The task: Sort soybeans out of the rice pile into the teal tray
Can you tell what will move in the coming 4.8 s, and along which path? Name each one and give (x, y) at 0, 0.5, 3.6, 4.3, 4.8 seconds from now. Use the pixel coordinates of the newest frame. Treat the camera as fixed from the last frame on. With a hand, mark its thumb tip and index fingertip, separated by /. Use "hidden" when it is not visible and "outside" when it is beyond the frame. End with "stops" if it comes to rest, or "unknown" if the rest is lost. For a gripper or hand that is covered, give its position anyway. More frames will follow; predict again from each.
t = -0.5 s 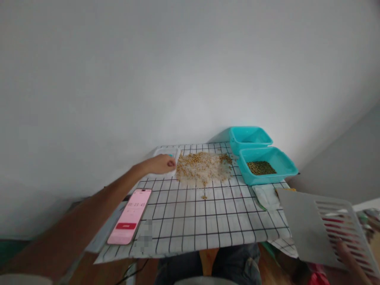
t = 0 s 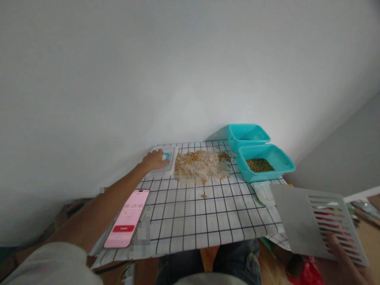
white slotted plastic scraper: hidden (311, 222) (295, 214) (289, 214) hidden
white lid with teal handle: (163, 160) (161, 161) (176, 179) (200, 247) (201, 240)
left hand: (166, 161)/(162, 155) (166, 165)/(166, 161) (167, 164)/(172, 162) (200, 215)/(203, 213) outside/(208, 239)

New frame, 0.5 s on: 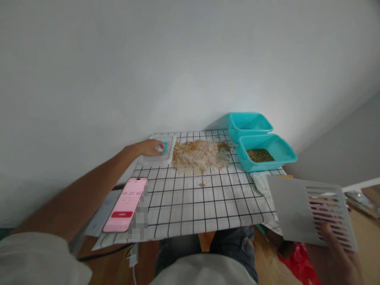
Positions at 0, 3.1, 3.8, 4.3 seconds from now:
white slotted plastic scraper: (309, 211) (293, 204) (287, 204) hidden
white lid with teal handle: (159, 150) (173, 167) (197, 233) (197, 226)
left hand: (163, 154)/(163, 150) (163, 152)/(169, 151) (197, 203)/(200, 201) (204, 279)/(205, 225)
right hand: (324, 222)/(328, 203) (296, 220)/(303, 198) (296, 217)/(300, 198) unknown

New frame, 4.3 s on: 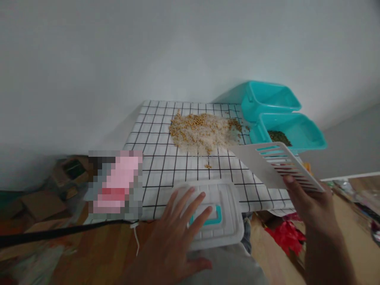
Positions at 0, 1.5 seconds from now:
left hand: (209, 264)/(212, 212) (176, 221)/(192, 208)

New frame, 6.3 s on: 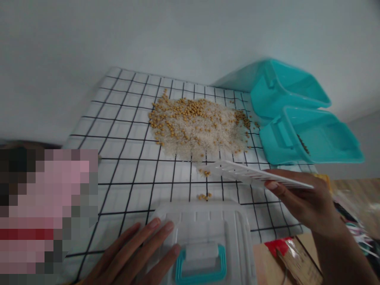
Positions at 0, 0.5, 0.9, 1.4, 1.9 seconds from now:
white slotted plastic scraper: (256, 173) (263, 190) (267, 193) (268, 204) (271, 198)
right hand: (265, 185)/(260, 173) (268, 197)/(260, 187) (274, 200)/(266, 192) (276, 211)/(265, 201) (276, 205)/(262, 193)

